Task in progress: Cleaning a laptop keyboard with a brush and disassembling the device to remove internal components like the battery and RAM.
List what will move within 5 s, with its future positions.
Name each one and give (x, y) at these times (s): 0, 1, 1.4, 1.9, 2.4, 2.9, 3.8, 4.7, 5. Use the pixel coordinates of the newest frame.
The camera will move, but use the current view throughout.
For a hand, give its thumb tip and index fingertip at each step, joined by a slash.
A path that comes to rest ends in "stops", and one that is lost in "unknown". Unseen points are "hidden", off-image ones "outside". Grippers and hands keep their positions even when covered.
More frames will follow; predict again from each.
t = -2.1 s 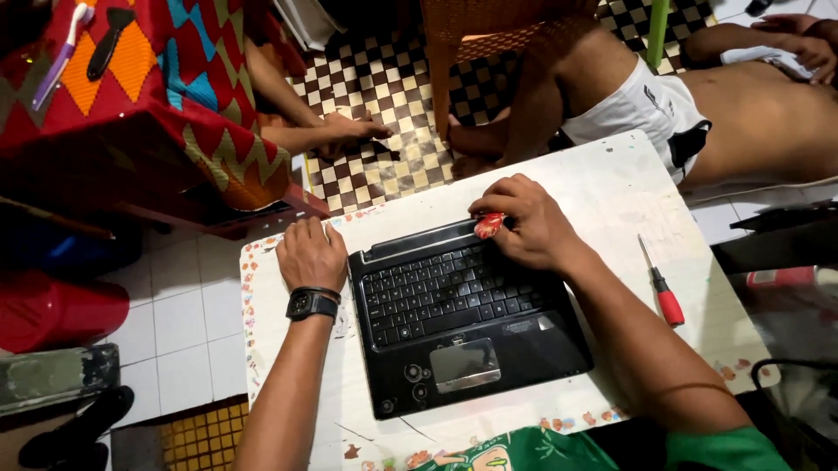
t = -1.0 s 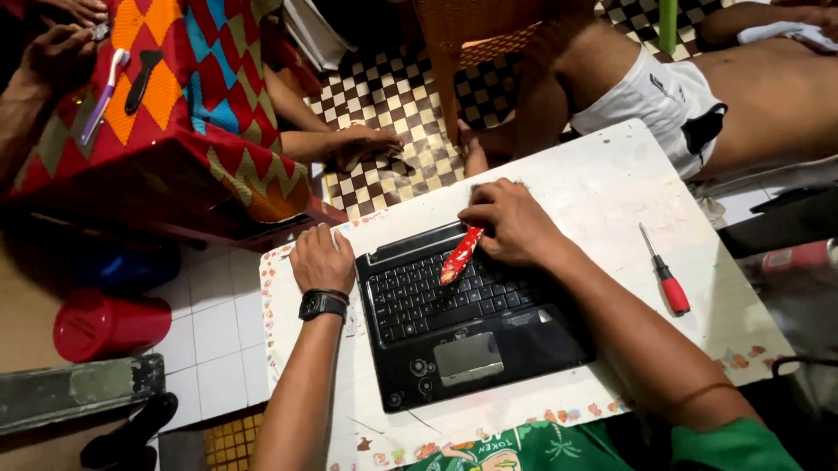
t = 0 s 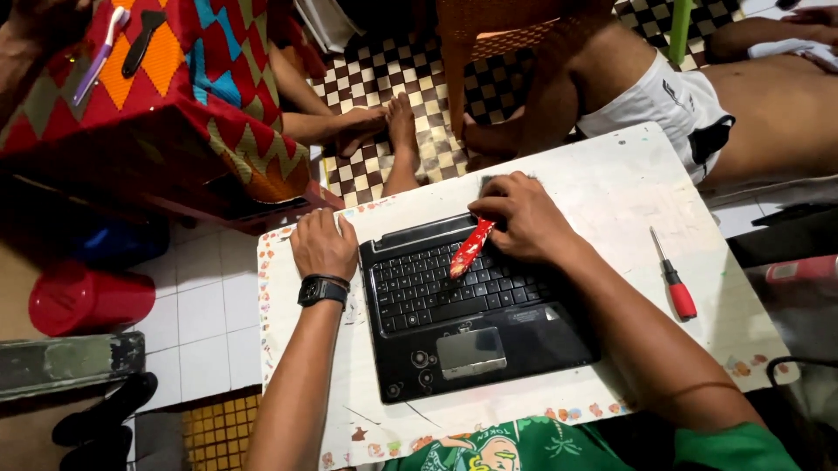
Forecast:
red-handled paintbrush: (481, 233) (461, 234) (444, 256) (406, 278) (464, 232) (537, 253) (602, 266) (610, 257) (610, 257)
left hand: (340, 218)/(332, 216) (343, 220)/(332, 218) (342, 220)/(330, 217) (342, 220)/(332, 216) (344, 220)/(332, 218) (343, 222)/(333, 216) (346, 222)/(336, 213) (387, 313)/(368, 296) (387, 297)/(365, 297)
right hand: (491, 230)/(474, 212) (451, 251)/(442, 250) (446, 272)/(438, 276) (432, 280)/(423, 283) (495, 225)/(469, 210) (532, 258)/(520, 219) (631, 287)/(588, 248) (573, 287)/(577, 263) (546, 282)/(572, 264)

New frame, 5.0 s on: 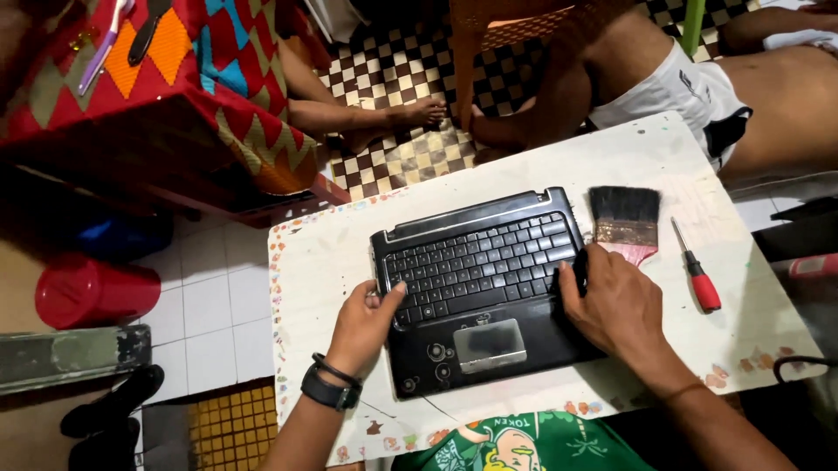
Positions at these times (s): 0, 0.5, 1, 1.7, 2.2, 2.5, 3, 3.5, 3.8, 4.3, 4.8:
black laptop base: (487, 290) (469, 295) (444, 285) (518, 189) (493, 274) (472, 279) (473, 280) (468, 283) (466, 282) (475, 283) (477, 283)
left hand: (398, 286)/(374, 286) (395, 265)/(392, 257) (373, 257)/(371, 227) (377, 248)/(380, 232) (381, 254)/(399, 261) (385, 241)/(390, 234) (403, 244)/(388, 250) (412, 254)/(372, 275) (415, 255)/(354, 265) (415, 259)/(369, 283) (418, 261)/(368, 282)
right hand: (560, 271)/(586, 253) (551, 272)/(568, 256) (492, 350)/(480, 295) (570, 235)/(573, 224) (640, 260)/(631, 230) (583, 296)/(590, 258) (571, 307)/(585, 266) (548, 354)/(588, 270) (544, 352)/(581, 284) (586, 320)/(624, 295) (697, 273)/(713, 277)

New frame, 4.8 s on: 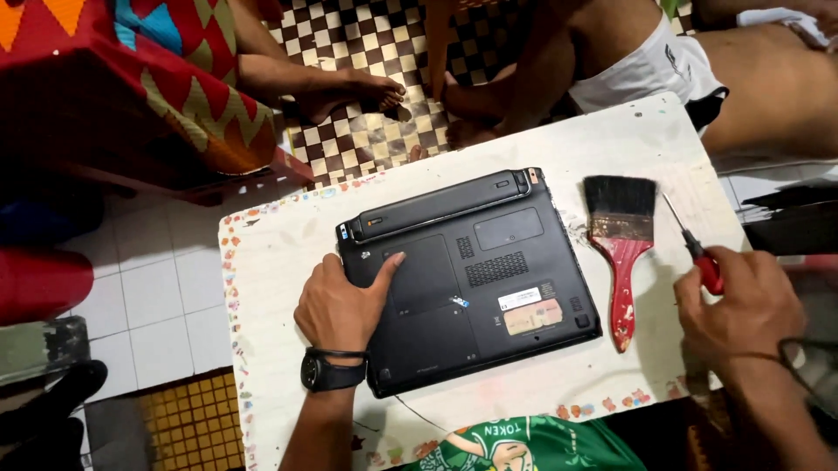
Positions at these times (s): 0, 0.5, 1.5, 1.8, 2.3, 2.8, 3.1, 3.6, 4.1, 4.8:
red-handled screwdriver: (695, 250) (572, 207) (538, 209) (535, 213) (537, 213) (546, 202) (546, 213) (524, 206) stops
left hand: (400, 259)/(343, 283) (374, 246)/(346, 278) (374, 244)/(346, 275) (374, 244)/(347, 275) (374, 244)/(346, 275) (378, 252)/(337, 256) (514, 252)/(508, 220) (515, 229)/(514, 231) (516, 227)/(519, 227) (524, 230)/(525, 212)
right hand: (691, 271)/(704, 273) (579, 187)/(580, 190) (520, 213)/(520, 199) (523, 221)/(514, 202) (521, 216)/(516, 204) (529, 210)/(524, 184) (541, 217)/(526, 188) (520, 213)/(508, 184) (527, 202)/(509, 182) (528, 208)/(530, 170)

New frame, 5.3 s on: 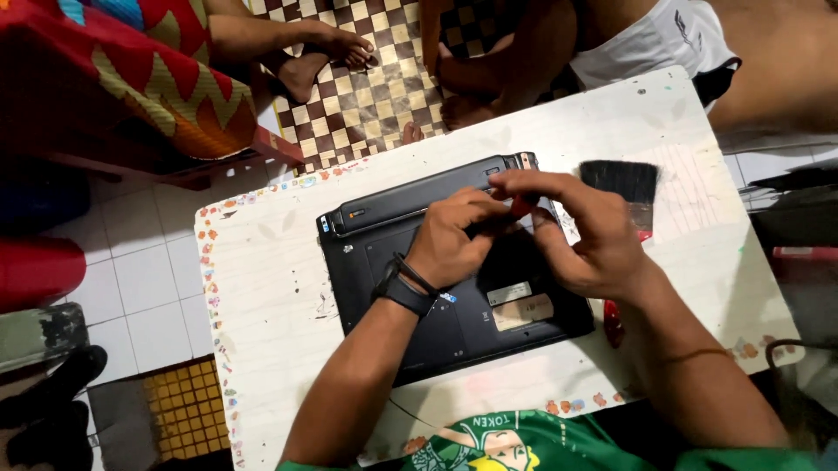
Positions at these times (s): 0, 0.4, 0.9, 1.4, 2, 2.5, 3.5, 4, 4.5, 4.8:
red-handled screwdriver: (520, 205) (525, 217) (524, 221) (533, 212) (522, 220) (513, 229) (681, 189) (702, 236) (741, 244) (741, 247)
left hand: (510, 224)/(513, 218) (507, 221)/(514, 216) (510, 224)/(505, 222) (514, 224)/(506, 219) (516, 226)/(509, 225) (518, 238)/(502, 226) (478, 247)/(487, 214) (483, 234)/(491, 223) (486, 220)/(501, 201) (479, 213)/(502, 188)
right hand: (530, 210)/(505, 184) (535, 215)/(508, 180) (504, 227)/(496, 188) (511, 218)/(511, 168) (524, 219)/(500, 186) (502, 236)/(495, 192) (694, 163)/(717, 164) (706, 202)/(704, 196) (726, 194)/(723, 186) (754, 207)/(751, 213)

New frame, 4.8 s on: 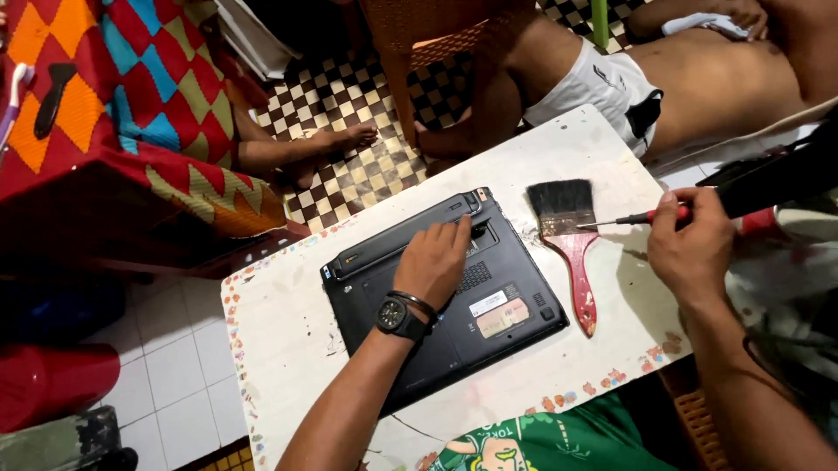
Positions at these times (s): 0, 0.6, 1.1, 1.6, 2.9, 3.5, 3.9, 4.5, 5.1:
red-handled paintbrush: (570, 242) (570, 242) (570, 242) (559, 238) (492, 256) (498, 233) (479, 252) (475, 272) (485, 225)
red-handled screwdriver: (638, 218) (639, 231) (609, 234) (549, 237) stops
small black laptop cover panel: (461, 235) (434, 214) (426, 221) (430, 221) (442, 212) (446, 215) (446, 213) (445, 220) (438, 251)
left hand: (452, 240)/(466, 216) (434, 228)/(426, 213) (429, 227)/(426, 229) (435, 240)/(422, 206) (437, 237)/(427, 209) (437, 236)/(434, 210) (436, 243)/(441, 211) (432, 235)/(436, 214) (430, 233)/(442, 211)
right hand: (669, 195)/(671, 200) (643, 237)/(662, 250) (621, 254)/(659, 261) (568, 270)/(575, 243) (544, 298)/(504, 264) (555, 265)/(517, 237) (539, 292)/(495, 262) (531, 310)/(497, 287) (537, 264)/(504, 232)

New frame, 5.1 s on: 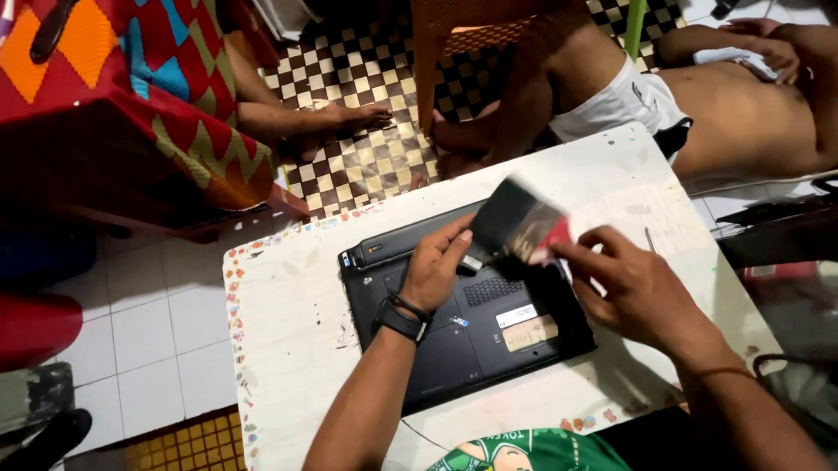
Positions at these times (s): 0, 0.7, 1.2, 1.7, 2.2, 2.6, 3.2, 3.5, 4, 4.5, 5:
red-handled paintbrush: (543, 235) (525, 252) (540, 233) (564, 209) (533, 276) (555, 246) (508, 300) (489, 328) (519, 314) (529, 310) (541, 298)
small black laptop cover panel: (474, 254) hidden hidden (475, 229) (446, 219) stops
left hand: (469, 233)/(481, 211) (471, 247)/(480, 209) (469, 249)/(471, 206) (468, 235)/(472, 207) (438, 220)/(441, 197) (429, 218)/(429, 197) (430, 219)/(430, 197) (431, 220)/(431, 198) stops
right hand: (577, 281)/(551, 244) (563, 303)/(530, 274) (578, 278)/(555, 248) (585, 261)/(570, 225) (570, 319)/(542, 284) (573, 320)/(546, 274) (548, 343)/(512, 305) (536, 357)/(497, 330) (562, 356)/(530, 319) (595, 358)/(543, 309) (578, 335)/(554, 301)

